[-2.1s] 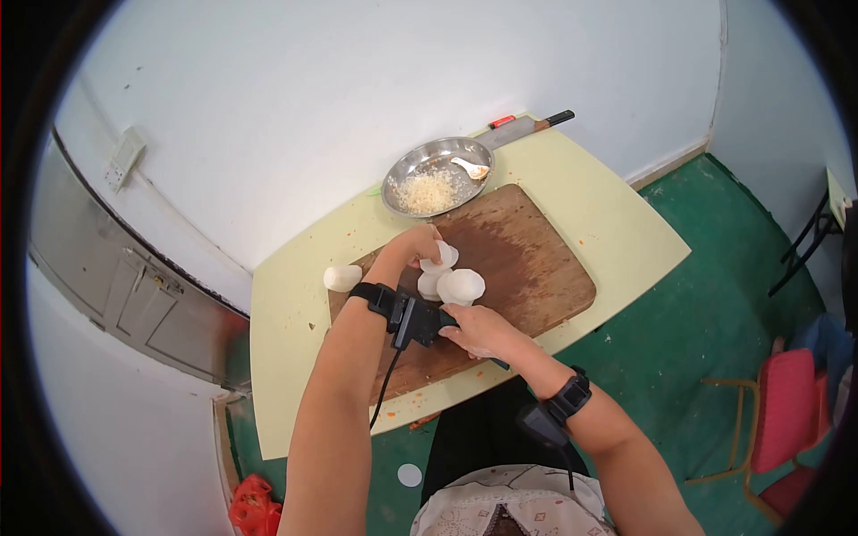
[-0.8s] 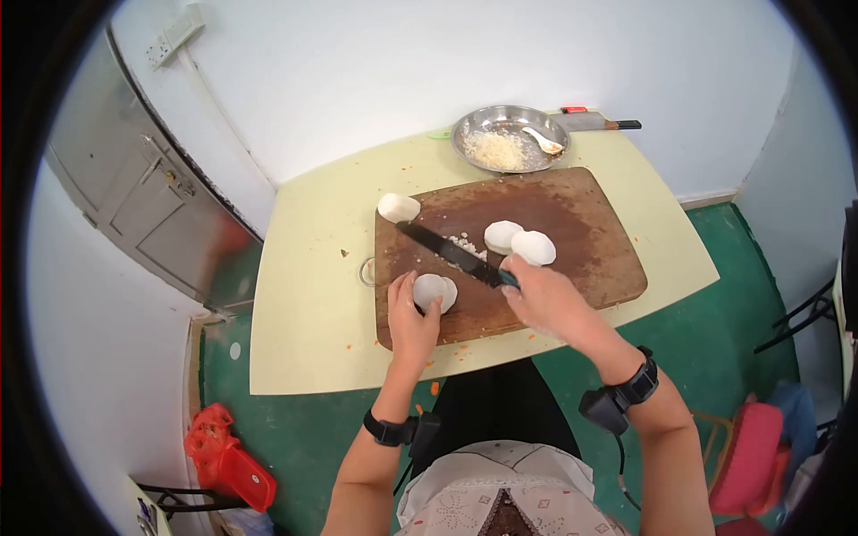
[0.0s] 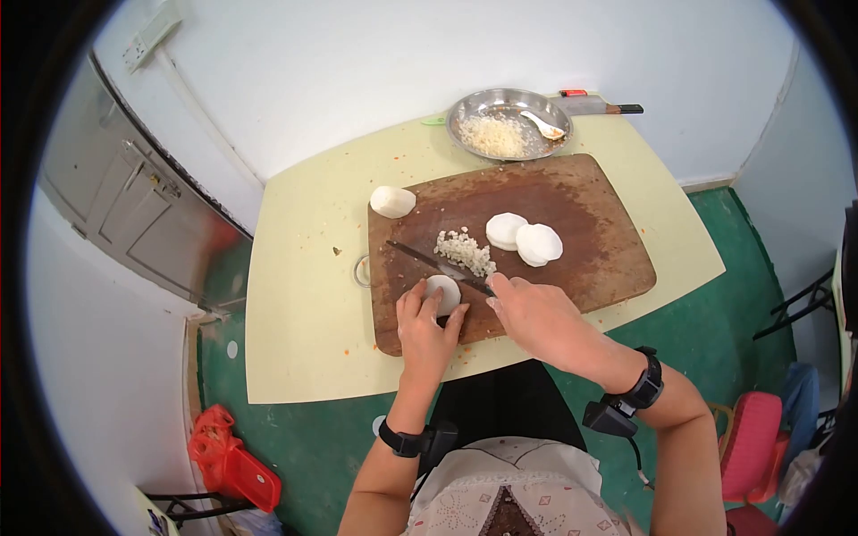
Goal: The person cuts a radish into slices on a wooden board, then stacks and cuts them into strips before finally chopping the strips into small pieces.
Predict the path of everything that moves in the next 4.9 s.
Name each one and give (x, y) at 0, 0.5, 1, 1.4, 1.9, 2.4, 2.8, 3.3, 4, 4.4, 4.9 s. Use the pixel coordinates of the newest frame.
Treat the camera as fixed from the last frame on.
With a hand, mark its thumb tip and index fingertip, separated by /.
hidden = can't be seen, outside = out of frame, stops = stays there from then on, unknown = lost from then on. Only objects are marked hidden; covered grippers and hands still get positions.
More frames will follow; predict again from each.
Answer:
black kitchen knife with teal handle: (459, 273) (449, 282) (448, 271) (447, 281) (448, 280) (432, 276) (442, 284) (435, 272) (428, 278) (441, 281) (427, 280)
right hand: (498, 304)/(504, 293) (494, 318)/(496, 304) (488, 299)/(490, 290) (486, 311)/(493, 303) (484, 307)/(493, 300) (466, 305)/(472, 296) (477, 313)/(486, 305) (468, 297)/(473, 288) (462, 309)/(471, 299) (478, 310)/(488, 300) (465, 311)/(469, 299)

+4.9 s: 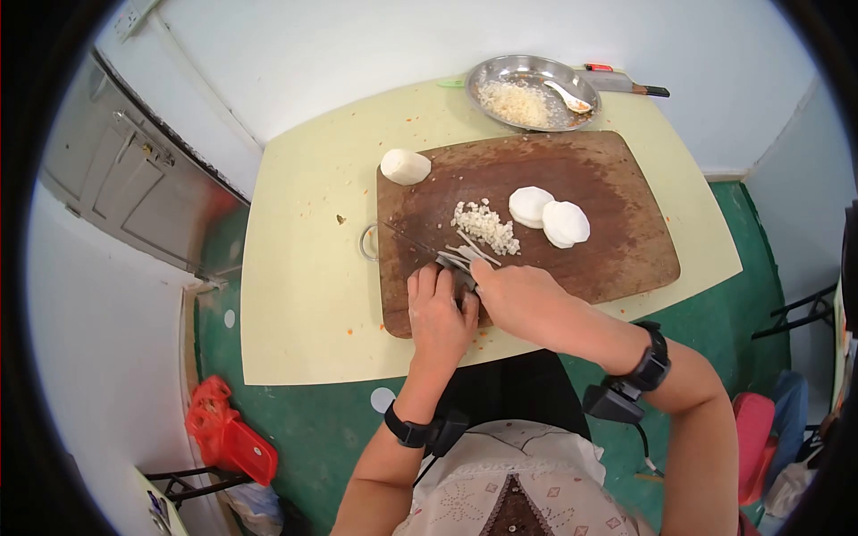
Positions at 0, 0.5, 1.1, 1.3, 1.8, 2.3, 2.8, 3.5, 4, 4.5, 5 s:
black kitchen knife with teal handle: (445, 259) (456, 269) (453, 253) (460, 269) (453, 261) (468, 267) (470, 263) (469, 268) (466, 271) (451, 261) (460, 269)
right hand: (487, 295)/(492, 282) (499, 303)/(509, 290) (490, 285)/(500, 273) (499, 308)/(510, 297) (479, 292)/(490, 281) (506, 308)/(520, 298) (504, 301)/(517, 291) (506, 308)/(516, 297) (507, 317)/(518, 306) (483, 290)/(491, 284) (503, 309)/(508, 300)

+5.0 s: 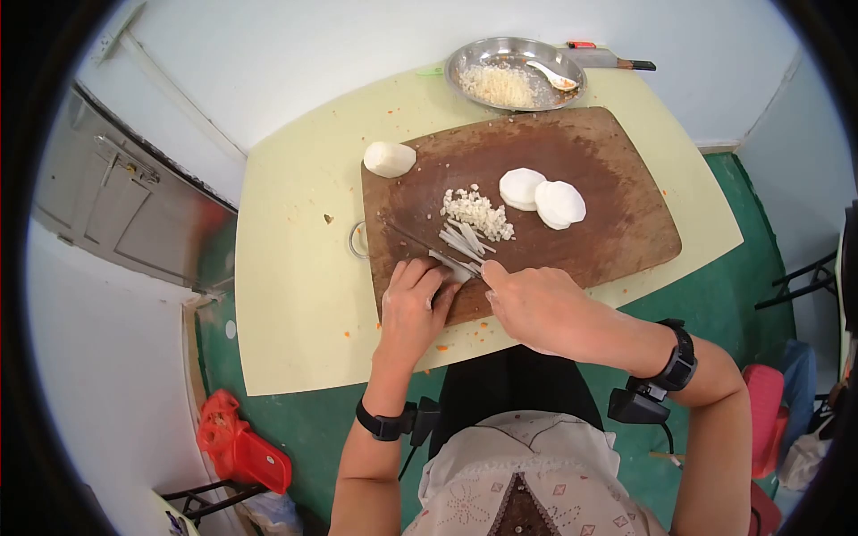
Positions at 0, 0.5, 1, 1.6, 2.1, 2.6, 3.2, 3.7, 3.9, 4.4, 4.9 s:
black kitchen knife with teal handle: (452, 260) (454, 265) (451, 263) (446, 251) (452, 272) (449, 260) (462, 270) (459, 273) (459, 275) (456, 278) (453, 256)
right hand: (501, 298)/(505, 288) (515, 310)/(514, 298) (504, 299)/(505, 286) (483, 277)/(492, 265) (510, 311)/(509, 299) (494, 294)/(501, 283) (506, 310)/(515, 297) (502, 313)/(512, 298) (505, 314)/(513, 301) (503, 322)/(509, 311) (493, 299)/(504, 284)

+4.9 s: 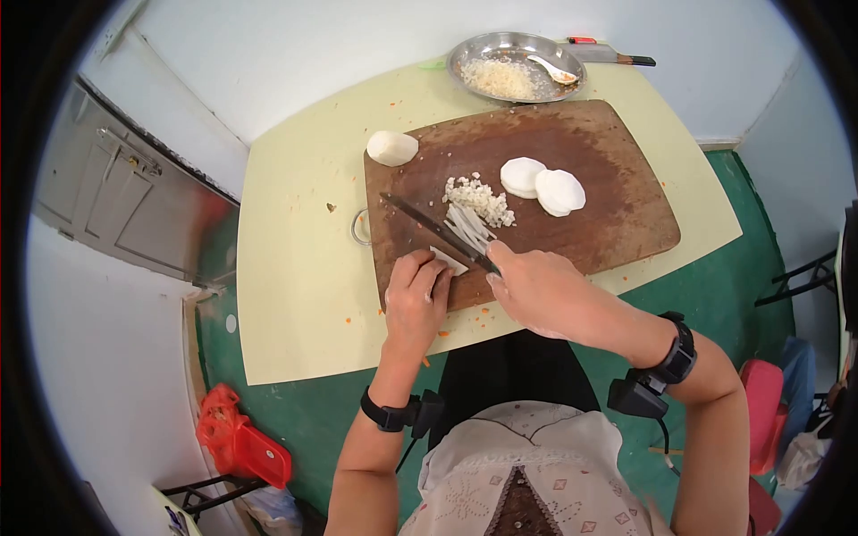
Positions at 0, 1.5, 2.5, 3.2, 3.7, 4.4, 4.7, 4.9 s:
black kitchen knife with teal handle: (454, 240) (456, 263) (456, 241) (449, 266) (448, 271) (442, 244) (440, 268) (433, 265)
left hand: (446, 271)/(443, 267) (444, 273)/(442, 268) (441, 278)/(440, 274) (440, 280)/(441, 276) (439, 280)/(438, 274) (439, 280)/(440, 274) (437, 283)/(437, 277) (437, 287)/(437, 279)
right hand: (495, 282)/(506, 268) (501, 301)/(508, 292) (491, 277)/(499, 268) (487, 304)/(496, 288) (500, 308)/(502, 300) (472, 279)/(483, 266) (496, 307)/(499, 298) (484, 303)/(484, 293)

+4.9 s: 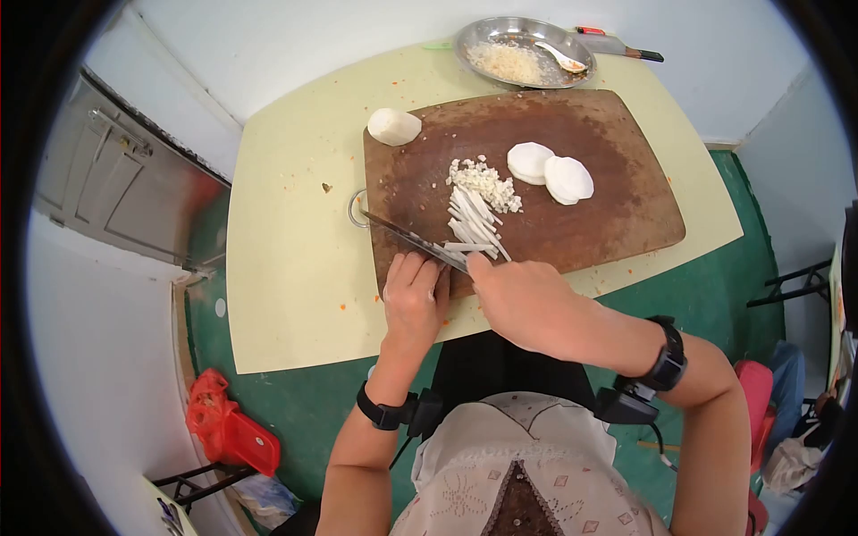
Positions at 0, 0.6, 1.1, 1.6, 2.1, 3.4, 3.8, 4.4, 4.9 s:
black kitchen knife with teal handle: (437, 251) (444, 252) (427, 250) (505, 186) (530, 192) hidden hidden hidden (557, 177)
small stack of white radish slices: (473, 225) (473, 228) (475, 225) (498, 239) stops
left hand: (439, 274)/(439, 265) (439, 270)/(440, 264) (438, 272)/(439, 265) (457, 251)/(460, 239) (446, 140)/(511, 152) unknown
right hand: (490, 292)/(491, 282) (487, 294)/(496, 278) (476, 284)/(482, 273) (525, 210)/(523, 216) (559, 219)/(551, 228) unknown

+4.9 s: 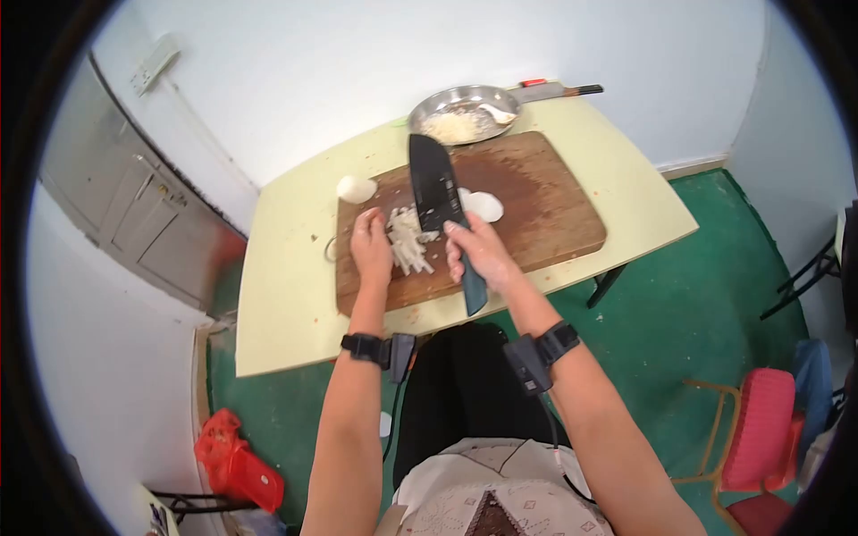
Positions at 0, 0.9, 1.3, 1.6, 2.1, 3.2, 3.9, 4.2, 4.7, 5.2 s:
small stack of white radish slices: (409, 251) (404, 251) (406, 253) (411, 255) (405, 252) (392, 255) (388, 260) (388, 260) (388, 260) (396, 251)
left hand: (375, 217)/(379, 211) (393, 258)/(415, 232) (398, 261)/(411, 242) (400, 262)/(408, 242) (399, 262)/(399, 248) (392, 268)/(385, 251) (395, 232)/(401, 228) (393, 230)/(392, 230) (384, 246)/(384, 241) (396, 262)/(394, 245)

